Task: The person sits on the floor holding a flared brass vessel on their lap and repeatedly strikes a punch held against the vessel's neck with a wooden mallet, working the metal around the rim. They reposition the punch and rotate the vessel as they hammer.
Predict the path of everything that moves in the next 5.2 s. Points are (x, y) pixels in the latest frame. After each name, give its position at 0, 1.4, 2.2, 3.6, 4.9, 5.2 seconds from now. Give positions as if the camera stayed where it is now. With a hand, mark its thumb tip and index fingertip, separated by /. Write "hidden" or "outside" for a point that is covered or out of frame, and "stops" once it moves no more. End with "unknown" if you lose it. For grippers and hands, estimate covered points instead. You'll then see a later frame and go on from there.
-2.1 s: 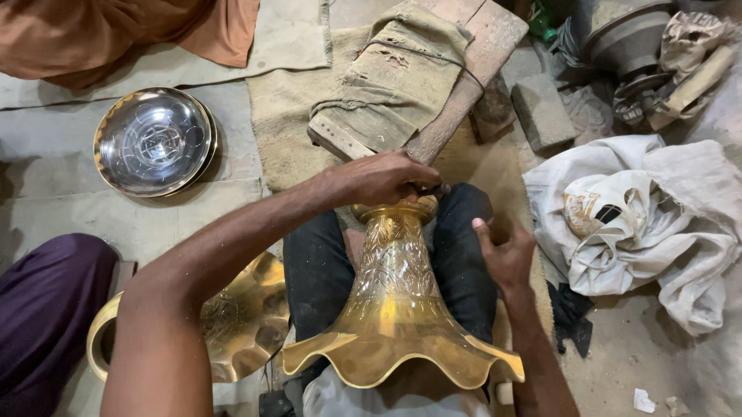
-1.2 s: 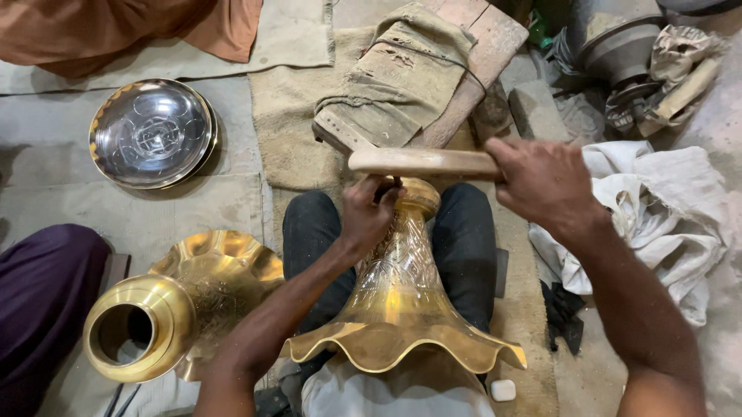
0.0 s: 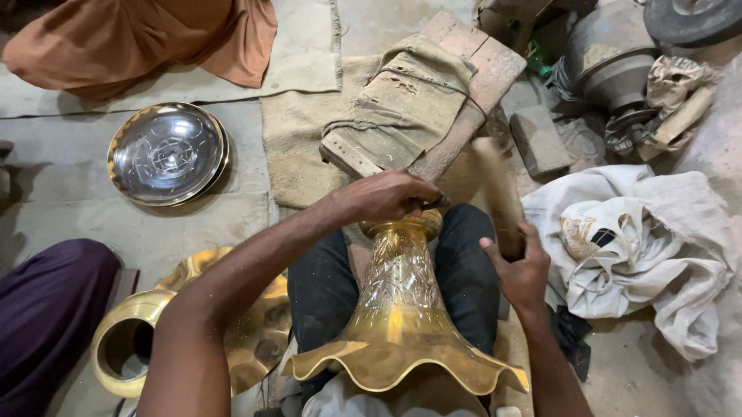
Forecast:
wooden stick mallet: (499, 199) (489, 183) (426, 189) (471, 220) (477, 206) (495, 191)
small metal punch: (434, 204) (411, 198) (387, 209) (415, 210) (411, 200) (406, 204)
left hand: (416, 207)/(441, 202) (404, 206)/(421, 194) (402, 211)/(399, 205) (414, 216)/(431, 205) (405, 210)/(419, 194) (400, 216)/(409, 198)
right hand: (482, 241)/(510, 225) (485, 223)/(502, 204) (492, 206)/(489, 176) (494, 250)/(498, 228) (483, 263)/(507, 225) (494, 245)/(524, 206)

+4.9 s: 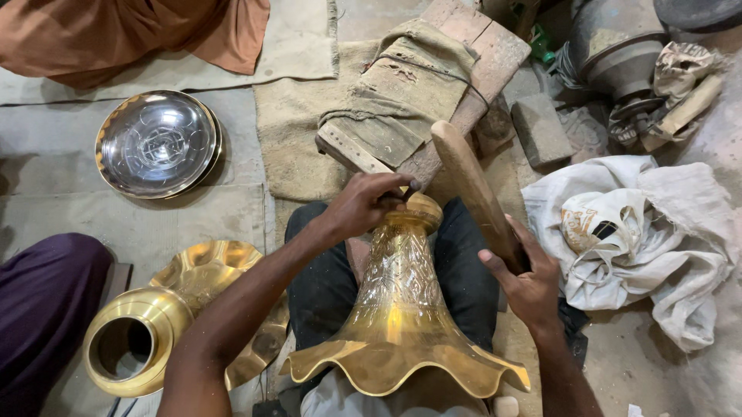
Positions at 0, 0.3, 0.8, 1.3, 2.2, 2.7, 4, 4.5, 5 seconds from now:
wooden stick mallet: (478, 197) (496, 182) (484, 211) (458, 226) (463, 196) (438, 163) (517, 174) (489, 179) (470, 175)
small metal punch: (410, 191) (405, 195) (424, 206) (411, 210) (411, 194) (385, 185) (409, 193) (404, 194) (401, 192)
left hand: (404, 201)/(418, 185) (399, 207)/(408, 188) (407, 208)/(431, 204) (410, 218)/(430, 207) (406, 200)/(418, 192) (390, 194)/(393, 183) (404, 203)/(421, 187) (398, 203)/(418, 189) (399, 201)/(410, 188)
right hand: (483, 255)/(508, 217) (495, 238)/(526, 198) (480, 259)/(507, 224) (473, 276)/(494, 245) (485, 246)/(503, 208) (474, 204)/(474, 157) (481, 212)/(509, 196) (491, 215)/(506, 203) (489, 212)/(498, 190)

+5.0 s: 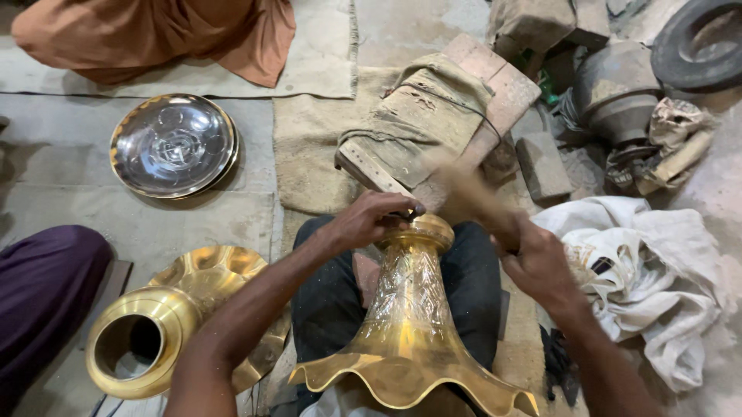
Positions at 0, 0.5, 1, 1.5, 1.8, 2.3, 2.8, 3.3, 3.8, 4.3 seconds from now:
wooden stick mallet: (480, 203) (434, 197) (426, 196) (418, 185) (432, 182) (401, 191) (410, 188) (457, 227) (486, 208) (462, 196)
small metal punch: (413, 213) (389, 217) (378, 229) (380, 224) (368, 215) (382, 220) (395, 218) (403, 229) (399, 212) (409, 217)
left hand: (410, 222)/(422, 211) (396, 220)/(400, 210) (395, 226)/(393, 218) (397, 230)/(389, 218) (384, 226)/(379, 214) (397, 228)/(390, 220) (399, 226)/(401, 217) (409, 227)/(420, 222) (396, 217)/(405, 202) (408, 224)/(413, 215)
right hand: (496, 239)/(506, 219) (500, 211)/(485, 190) (479, 191)/(469, 183) (478, 195)/(472, 178) (483, 204)/(492, 191) (449, 198)/(452, 169) (467, 205)/(470, 183) (512, 256)/(506, 230) (500, 240)/(520, 223) (506, 219)/(508, 209)

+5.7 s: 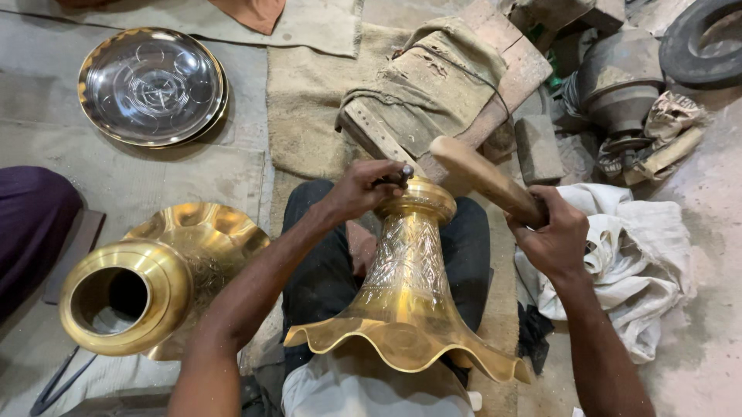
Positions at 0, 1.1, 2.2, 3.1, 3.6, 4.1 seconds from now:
wooden stick mallet: (492, 182) (446, 145) (510, 291) (486, 277) (506, 231) (480, 218)
small metal punch: (406, 176) (372, 193) (277, 281) (316, 251) (431, 182) (440, 196)
left hand: (405, 188)/(414, 171) (391, 188)/(384, 179) (295, 289)/(285, 276) (329, 275)/(322, 251) (422, 193)/(443, 185) (427, 198)/(447, 194)
right hand: (510, 212)/(528, 193) (467, 146)/(463, 130) (507, 316)/(483, 307) (468, 303)/(466, 301) (477, 266)/(497, 256) (471, 257)/(494, 239)

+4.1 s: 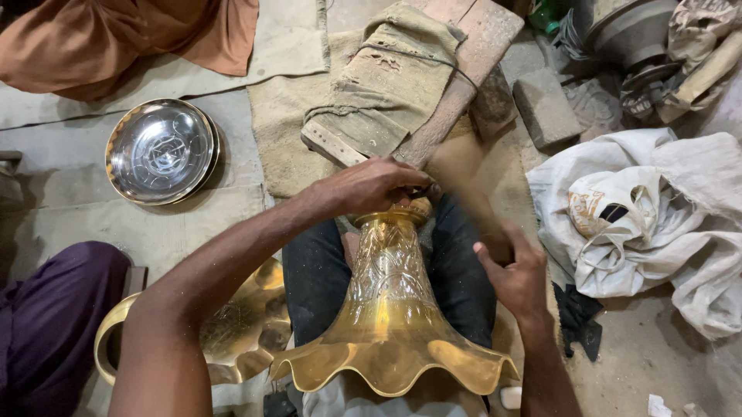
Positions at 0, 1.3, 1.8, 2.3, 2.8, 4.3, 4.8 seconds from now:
wooden stick mallet: (478, 203) (472, 196) (439, 182) (411, 180) (418, 175) (486, 205) (471, 194)
small metal punch: (424, 191) (417, 188) (395, 190) (370, 204) (375, 199) (395, 175) (407, 191)
left hand: (410, 196)/(431, 187) (405, 191)/(426, 185) (392, 188)/(399, 181) (381, 200)/(382, 188) (385, 195)/(386, 187) (393, 184)/(403, 168) (396, 203)/(409, 184)
right hand: (475, 246)/(498, 223) (466, 236)/(488, 211) (474, 208)/(482, 176) (478, 193)/(457, 161) (488, 189)/(469, 159) (470, 245)/(493, 226) (487, 223)/(499, 210)

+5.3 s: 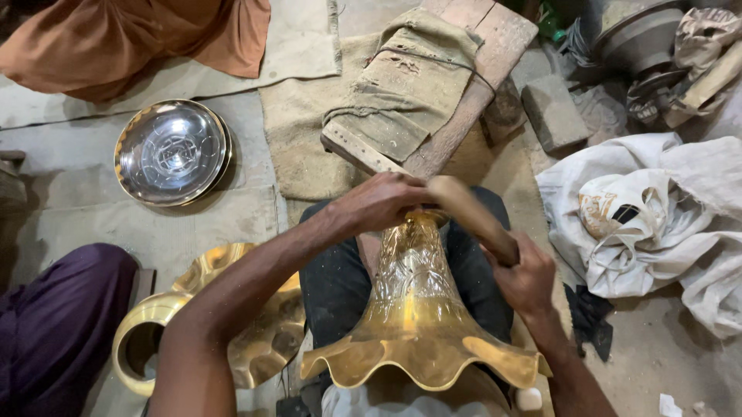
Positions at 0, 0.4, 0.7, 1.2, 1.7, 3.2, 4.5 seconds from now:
wooden stick mallet: (475, 221) (507, 218) (486, 226) (496, 232) (503, 215) (451, 143) (464, 177)
small metal punch: (424, 203) (435, 207) (435, 207) (433, 206) (415, 176) (411, 181) (391, 176)
left hand: (427, 216)/(441, 202) (427, 215)/(446, 203) (422, 212)/(446, 205) (421, 209)/(447, 205) (410, 189)/(425, 171) (403, 191)/(411, 176) (397, 181)/(402, 173)
right hand: (483, 246)/(500, 238) (484, 246)/(499, 243) (482, 245)/(500, 238) (481, 247)/(498, 240) (491, 250)/(511, 246) (507, 184)/(505, 170) (520, 203)/(523, 191)

